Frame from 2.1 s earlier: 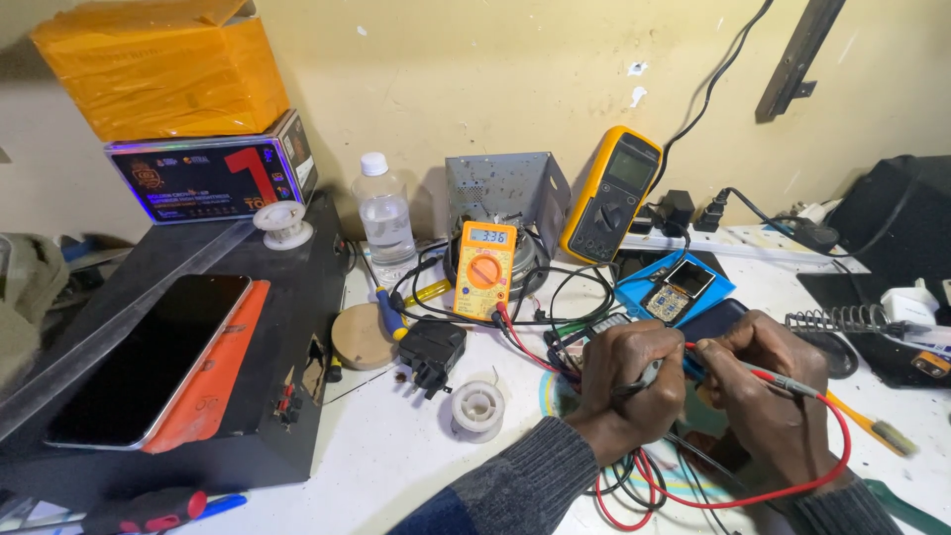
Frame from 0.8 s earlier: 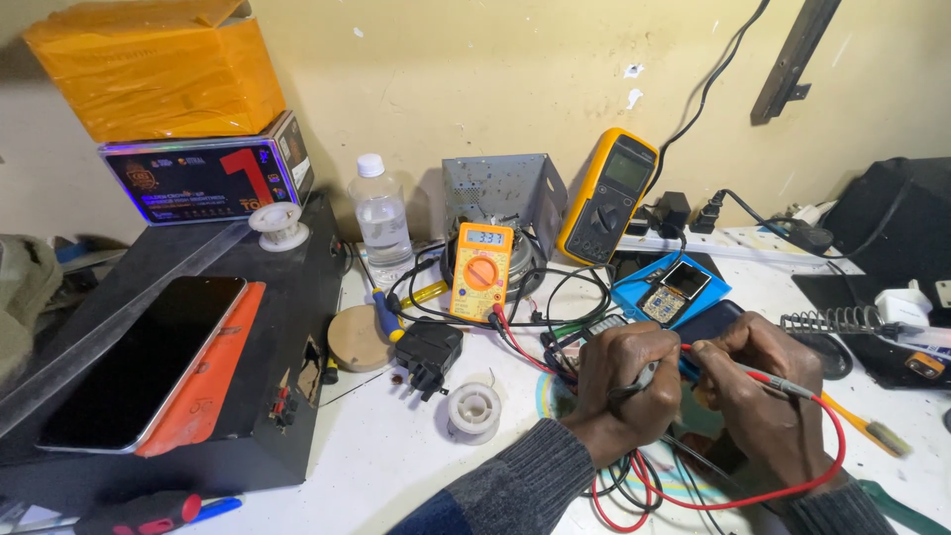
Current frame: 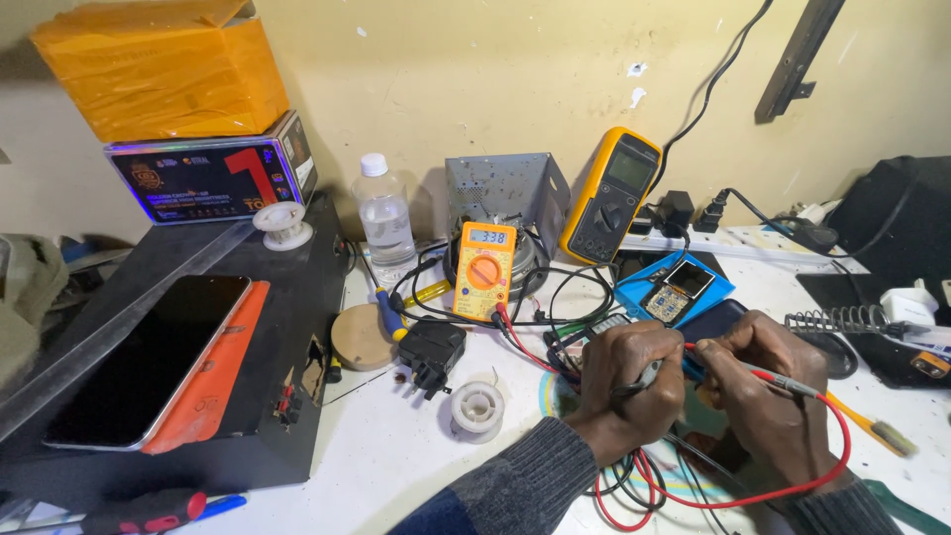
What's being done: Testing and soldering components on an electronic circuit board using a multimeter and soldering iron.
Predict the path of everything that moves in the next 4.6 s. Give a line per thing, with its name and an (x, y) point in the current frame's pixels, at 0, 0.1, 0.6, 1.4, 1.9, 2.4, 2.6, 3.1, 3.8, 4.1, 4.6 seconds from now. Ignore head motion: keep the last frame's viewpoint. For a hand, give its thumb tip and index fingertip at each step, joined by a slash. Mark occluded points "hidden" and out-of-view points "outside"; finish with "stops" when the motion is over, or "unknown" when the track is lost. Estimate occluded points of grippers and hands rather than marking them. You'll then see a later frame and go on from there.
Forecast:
left hand: (674, 356)/(654, 381) (673, 355)/(652, 379) (670, 355)/(653, 381) (670, 355)/(648, 376) (678, 356)/(634, 366) (679, 358)/(644, 374) (675, 357)/(642, 374) (675, 353)/(644, 375) (676, 355)/(639, 374) stops

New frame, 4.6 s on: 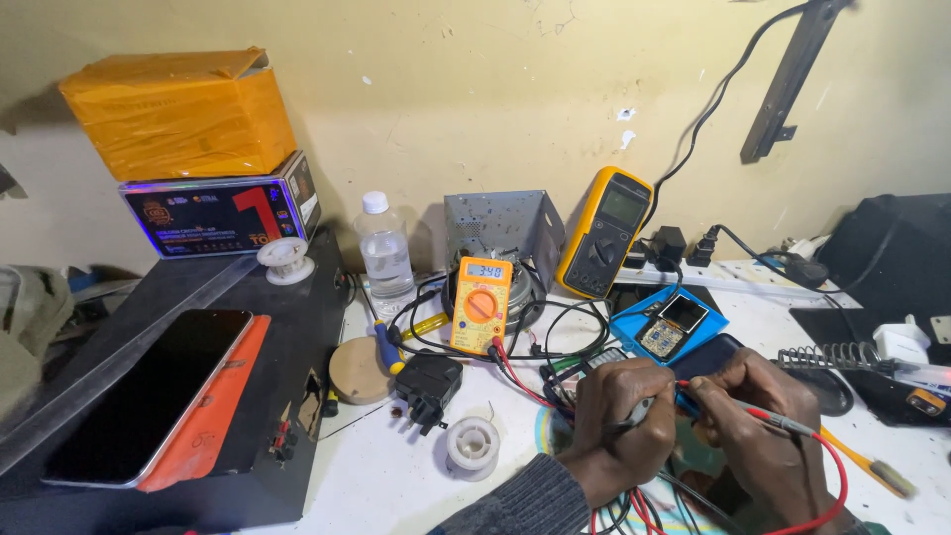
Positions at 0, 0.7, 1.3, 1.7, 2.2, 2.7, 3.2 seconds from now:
red multimeter probe: (755, 412) (756, 411) (758, 412) (756, 408) (765, 386) (741, 362) (743, 362)
right hand: (696, 381)/(715, 403) (697, 380)/(717, 404) (696, 379)/(713, 403) (697, 376)/(717, 400) (707, 360)/(700, 347) (694, 357)/(691, 377) (696, 355)/(694, 379)

